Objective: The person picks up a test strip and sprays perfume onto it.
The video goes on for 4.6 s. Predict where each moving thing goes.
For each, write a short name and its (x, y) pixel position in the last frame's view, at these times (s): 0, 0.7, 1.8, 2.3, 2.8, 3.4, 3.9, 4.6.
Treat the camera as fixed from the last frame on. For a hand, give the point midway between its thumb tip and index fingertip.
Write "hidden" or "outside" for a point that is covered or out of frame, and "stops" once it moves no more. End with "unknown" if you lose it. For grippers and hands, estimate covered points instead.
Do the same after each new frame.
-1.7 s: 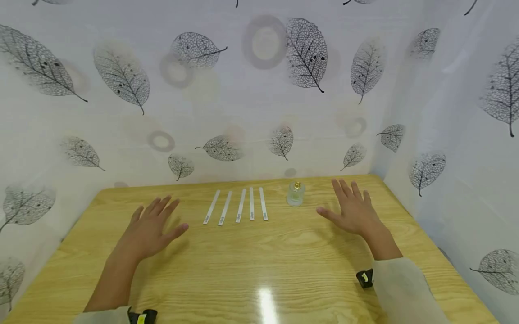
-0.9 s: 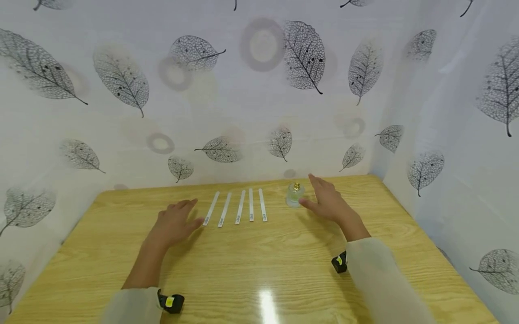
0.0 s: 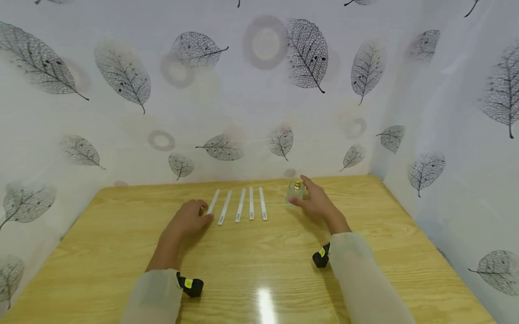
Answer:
glass perfume bottle with gold nozzle: (295, 193) (296, 191) (297, 183) (292, 175) (284, 175) (278, 178) (279, 180) (280, 184)
white paper test strip: (212, 204) (211, 203) (211, 203) (213, 196) (227, 189) (253, 184) (256, 187) (263, 190)
left hand: (210, 212) (203, 215) (204, 215) (206, 208) (221, 201) (246, 200) (248, 203) (255, 207)
right hand: (295, 187) (293, 186) (294, 173) (288, 170) (279, 171) (274, 175) (275, 178) (277, 180)

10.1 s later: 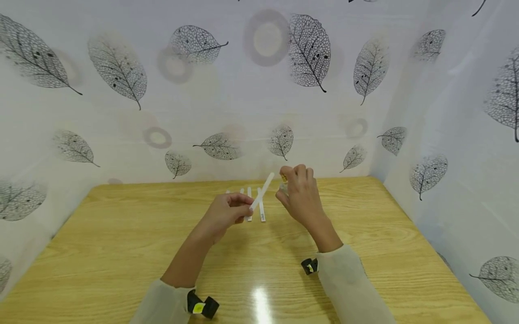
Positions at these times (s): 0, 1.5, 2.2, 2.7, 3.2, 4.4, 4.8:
glass perfume bottle with gold nozzle: (284, 186) (280, 189) (281, 188) (276, 189) (273, 192) stops
white paper test strip: (262, 192) (213, 197) (210, 204) (209, 205) (212, 198) stops
white paper test strip: (228, 192) (228, 192) (228, 192) (228, 192) (228, 192) (222, 212) (222, 213)
left hand: (253, 208) (207, 207) (204, 215) (203, 214) (210, 216) (217, 223) (217, 223)
right hand: (282, 181) (277, 184) (277, 183) (272, 187) (268, 189) stops

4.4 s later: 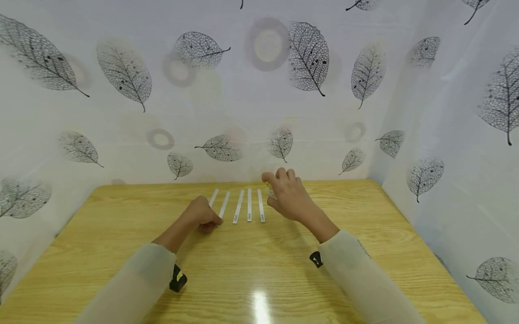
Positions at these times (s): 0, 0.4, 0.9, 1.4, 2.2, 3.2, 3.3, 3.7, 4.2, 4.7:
white paper test strip: (224, 205) (224, 205) (224, 205) (223, 204) (223, 204) (221, 202) (222, 200) (221, 197) (230, 198) (241, 204)
left hand: (218, 223) (217, 222) (215, 224) (214, 222) (213, 220) (212, 218) (211, 216) (211, 212) (218, 214) (228, 221)

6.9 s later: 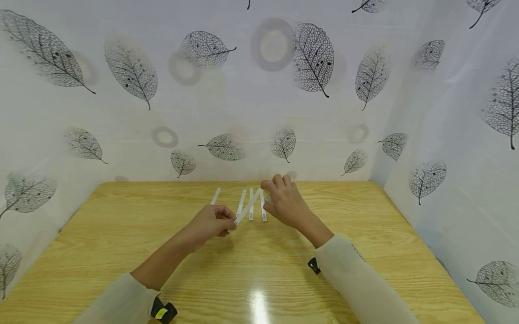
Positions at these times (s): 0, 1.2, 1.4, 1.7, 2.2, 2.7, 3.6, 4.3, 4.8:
white paper test strip: (248, 205) (248, 206) (247, 206) (247, 206) (247, 207) (237, 206) (224, 202) stops
left hand: (236, 224) (236, 224) (236, 224) (236, 224) (235, 224) (227, 220) (219, 215) stops

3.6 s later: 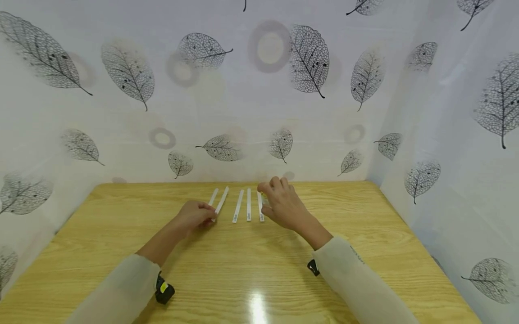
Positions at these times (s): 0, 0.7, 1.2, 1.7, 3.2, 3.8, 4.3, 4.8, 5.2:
left hand: (216, 215) (218, 215) (215, 214) (224, 215) (232, 221) (229, 217) stops

